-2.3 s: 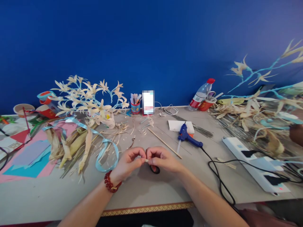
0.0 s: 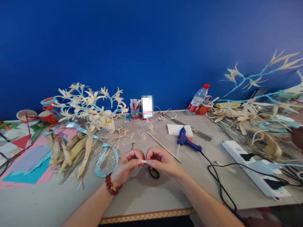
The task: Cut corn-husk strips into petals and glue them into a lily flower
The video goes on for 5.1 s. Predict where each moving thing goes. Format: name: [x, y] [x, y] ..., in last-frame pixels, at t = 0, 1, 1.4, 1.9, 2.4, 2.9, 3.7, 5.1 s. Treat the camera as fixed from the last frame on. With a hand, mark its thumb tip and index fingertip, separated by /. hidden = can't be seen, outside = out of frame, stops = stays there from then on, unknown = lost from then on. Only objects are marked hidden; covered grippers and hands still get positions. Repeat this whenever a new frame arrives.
black-handled scissors: [154, 172] [154, 172] [154, 172] [147, 171] [149, 170] [149, 170] [151, 173] [151, 173]
thin wooden stick: [164, 147] [164, 147] [164, 147] [164, 147] [164, 147] [164, 147] [164, 147] [163, 141]
small corn-husk petal: [144, 161] [150, 134] hidden hidden hidden hidden hidden hidden
long corn-husk strip: hidden hidden hidden hidden hidden [76, 178] [153, 144] [143, 143]
left hand: [141, 160]/[140, 164] [123, 145]/[122, 149] [103, 139]/[104, 143] [100, 166]/[100, 165] [86, 166]/[85, 170] [78, 172]/[74, 180] [140, 158]/[141, 162] [136, 151]/[136, 152]
right hand: [147, 163]/[149, 162] [150, 141]/[147, 140] [141, 167]/[140, 168] [154, 168]/[151, 169] [155, 171]/[153, 173] [149, 172]/[147, 176] [146, 152]/[146, 156] [170, 146]/[171, 147]

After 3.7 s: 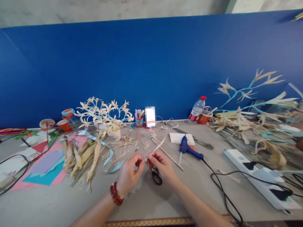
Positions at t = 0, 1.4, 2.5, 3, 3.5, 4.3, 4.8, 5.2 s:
thin wooden stick: [168, 154] [165, 148] [142, 153] [141, 153] [141, 153] [143, 156] stops
long corn-husk strip: [156, 148] [147, 148] [154, 148] [154, 146] [155, 146] [149, 150] [154, 146] [149, 151]
left hand: [144, 161]/[145, 165] [141, 155]/[140, 156] [141, 157]/[143, 160] [142, 157]/[142, 160] [143, 159]/[144, 160] [143, 159]/[144, 162] stops
right hand: [150, 155]/[150, 160] [172, 153]/[173, 154] [146, 154]/[148, 160] [146, 157]/[146, 160] [145, 155]/[148, 164] [145, 157]/[147, 168] [144, 158]/[146, 166] [146, 157]/[149, 169]

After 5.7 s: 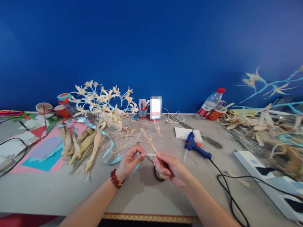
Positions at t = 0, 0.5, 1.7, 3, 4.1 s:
thin wooden stick: [154, 149] [145, 156] [146, 157] stops
long corn-husk strip: [151, 155] [146, 152] [144, 157] [148, 148] [147, 154]
left hand: [144, 154]/[144, 157] [145, 158]/[146, 160] [146, 161]/[146, 162] [145, 162]/[147, 156] [145, 158]/[146, 160]
right hand: [156, 151]/[157, 166] [148, 157]/[152, 170] [149, 158]/[154, 173] [151, 158]/[156, 171] [151, 157]/[157, 172]

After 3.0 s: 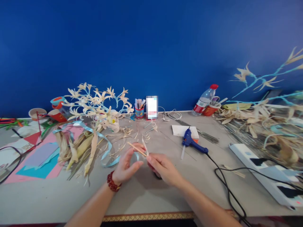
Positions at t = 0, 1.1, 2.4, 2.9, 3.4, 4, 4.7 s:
black-handled scissors: [158, 176] [158, 176] [158, 176] [158, 176] [158, 176] [156, 165] [139, 180]
thin wooden stick: [144, 155] [147, 156] [179, 143] [180, 158] stops
long corn-husk strip: [145, 148] [144, 153] [141, 144] [136, 143] [138, 149] [137, 149] [133, 148]
left hand: [142, 161]/[144, 156] [143, 157]/[144, 159] [138, 152]/[138, 154] [137, 148]/[136, 150] [140, 151]/[138, 153] [137, 148]/[135, 149] [134, 149]/[132, 151]
right hand: [148, 157]/[154, 169] [149, 156]/[155, 170] [182, 144]/[182, 149] [140, 169]/[141, 161] [143, 162]/[146, 161] [164, 167]/[164, 167] [145, 181]/[148, 179]

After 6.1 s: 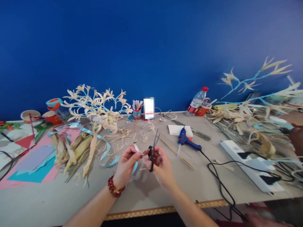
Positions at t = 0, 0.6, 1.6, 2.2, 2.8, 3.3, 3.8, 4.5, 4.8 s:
black-handled scissors: [152, 153] [155, 150] [147, 168] [148, 169] [157, 174] [163, 161] [156, 152] [148, 161] [145, 165]
long corn-husk strip: [138, 149] [147, 160] [143, 153] [143, 155] [145, 161] [147, 163] [146, 157] [137, 145] [136, 145]
left hand: [140, 152]/[138, 155] [145, 161]/[146, 163] [142, 155]/[141, 158] [141, 156]/[140, 160] [144, 161]/[142, 163] [147, 163]/[145, 164] [139, 151]/[140, 148] [137, 149]/[136, 150] [137, 148]/[135, 150]
right hand: [143, 160]/[149, 153] [148, 159]/[155, 151] [144, 174]/[149, 174] [146, 176]/[152, 176] [155, 182]/[162, 179] [155, 170]/[160, 162] [148, 161]/[154, 154] [144, 168]/[149, 166] [143, 173]/[148, 171]

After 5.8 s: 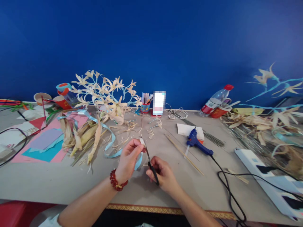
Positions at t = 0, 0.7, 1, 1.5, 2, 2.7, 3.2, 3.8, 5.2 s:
left hand: [143, 144]/[141, 149] [143, 145]/[142, 148] [142, 146]/[142, 149] [143, 147]/[143, 150] [144, 147]/[142, 150] [144, 149]/[141, 151] [145, 151]/[142, 153] stops
right hand: [146, 171]/[153, 170] [146, 172]/[153, 171] [147, 173]/[154, 171] [148, 175]/[154, 172] [148, 174]/[155, 172] [148, 175]/[155, 172] [150, 175]/[156, 172] stops

